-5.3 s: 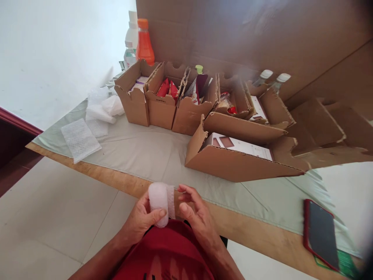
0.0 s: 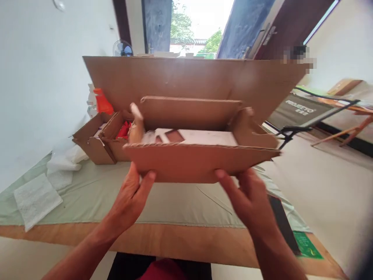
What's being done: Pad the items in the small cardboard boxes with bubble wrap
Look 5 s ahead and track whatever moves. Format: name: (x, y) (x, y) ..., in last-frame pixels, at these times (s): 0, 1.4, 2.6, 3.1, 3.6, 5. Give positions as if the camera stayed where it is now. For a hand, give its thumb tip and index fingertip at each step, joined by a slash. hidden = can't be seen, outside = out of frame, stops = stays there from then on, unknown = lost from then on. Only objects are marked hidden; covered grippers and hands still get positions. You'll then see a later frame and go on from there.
cardboard box holding a white carton: (195, 146) (223, 170) (224, 141) stops
cardboard box holding a white carton: (199, 136) (199, 136) (199, 136) (221, 181) (219, 189) (179, 175)
left hand: (155, 171)/(151, 150) (236, 241)/(235, 204) (173, 215)/(178, 209) (166, 210)/(170, 200) (183, 197)/(175, 178) (153, 195)/(145, 182)
right hand: (222, 169)/(222, 164) (259, 159)/(241, 149) (204, 153)/(201, 141) (257, 212)/(248, 208) (237, 231)/(253, 212) (224, 179)/(222, 161)

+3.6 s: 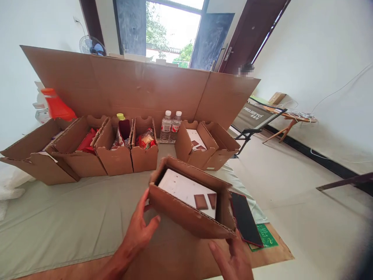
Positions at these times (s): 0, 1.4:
cardboard box holding a white carton: (191, 198) (153, 186)
left hand: (157, 212)/(148, 190) (123, 215)/(115, 200)
right hand: (210, 239)/(223, 215) (193, 190)/(191, 171)

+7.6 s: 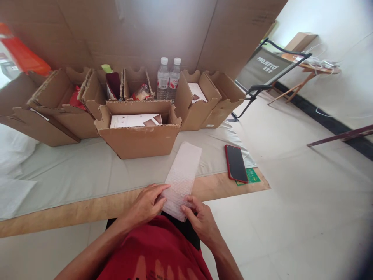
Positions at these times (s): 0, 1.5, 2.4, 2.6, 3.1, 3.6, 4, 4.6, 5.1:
long bubble wrap strip: (181, 180) (181, 173) (176, 185) (174, 191) (170, 193) (170, 188) (173, 104) (167, 116) (165, 117)
left hand: (163, 199)/(170, 187) (169, 186)/(176, 177) (167, 192)/(167, 181) (169, 192)/(172, 183) (169, 196)/(172, 189) (162, 195)/(168, 179) (130, 172)/(136, 168) (136, 175)/(140, 173) (117, 161)/(118, 157)
right hand: (184, 205)/(182, 203) (186, 197)/(182, 189) (183, 191)/(180, 185) (187, 195)/(186, 186) (176, 193)/(174, 182) (184, 178)/(180, 165) (182, 94)/(186, 80) (169, 113)/(168, 113) (185, 109)/(183, 109)

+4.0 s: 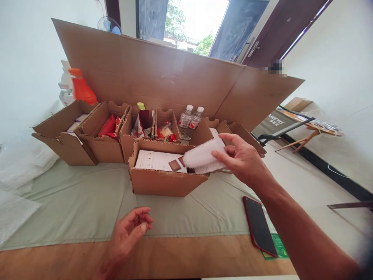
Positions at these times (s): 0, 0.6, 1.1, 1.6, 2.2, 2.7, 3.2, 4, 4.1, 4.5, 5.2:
cardboard box holding a white carton: (166, 169) (166, 169) (166, 169) (176, 179) (162, 150) (192, 201) (206, 203) (214, 183) (214, 180) (210, 173) (194, 146)
long bubble wrap strip: (204, 156) (192, 162) (192, 165) (204, 174) (212, 138) (221, 195) (229, 210) (229, 197) (228, 195) (219, 194) hidden
left hand: (144, 220)/(149, 211) (147, 222)/(150, 216) (132, 200)/(131, 192) (148, 193)/(141, 180) (141, 180)/(126, 159) (158, 213)/(151, 195) (167, 205)/(167, 188) (190, 181)/(172, 168) (192, 181)/(177, 169) (190, 176)/(180, 165) (184, 180)/(182, 172)
right hand: (214, 150)/(216, 136) (194, 159)/(191, 157) (216, 165)/(211, 161) (195, 195)/(197, 197) (220, 188)/(222, 184) (215, 223)/(215, 220) (237, 241)/(226, 196) (221, 217)/(228, 195) (218, 214)/(230, 195) (211, 206)/(216, 199) (199, 172)/(199, 176)

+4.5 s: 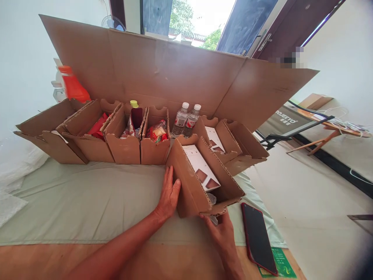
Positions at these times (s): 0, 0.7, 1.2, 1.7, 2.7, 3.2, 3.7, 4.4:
cardboard box holding a white carton: (199, 176) (187, 146) (188, 142) (187, 137) stops
cardboard box holding a snack bag: (156, 136) (156, 136) (156, 136) (156, 136) (156, 135) (170, 188) (197, 209) (196, 174)
left hand: (179, 178)/(172, 166) (173, 182)/(172, 173) (174, 176)/(168, 163) (175, 176)/(168, 161) (100, 229)/(106, 218) (102, 226)/(107, 212) (153, 220)/(151, 190) (161, 211)/(152, 186)
right hand: (202, 211)/(209, 204) (192, 174)/(192, 178) (191, 174)/(190, 171) (190, 175)/(190, 171) (159, 147)/(156, 148) (199, 224)/(195, 220) (208, 249)/(218, 230) (205, 201)/(208, 192)

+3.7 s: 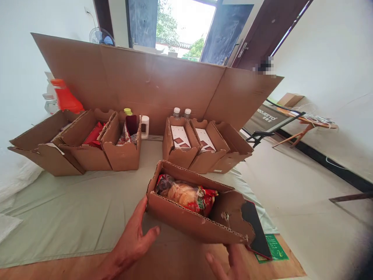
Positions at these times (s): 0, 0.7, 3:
cardboard box holding a snack bag: (195, 206) (192, 174) (195, 172)
left hand: (155, 222)/(151, 193) (162, 213)/(151, 190) outside
right hand: (209, 242)/(217, 224) (202, 198)/(204, 190) (165, 253)/(166, 228)

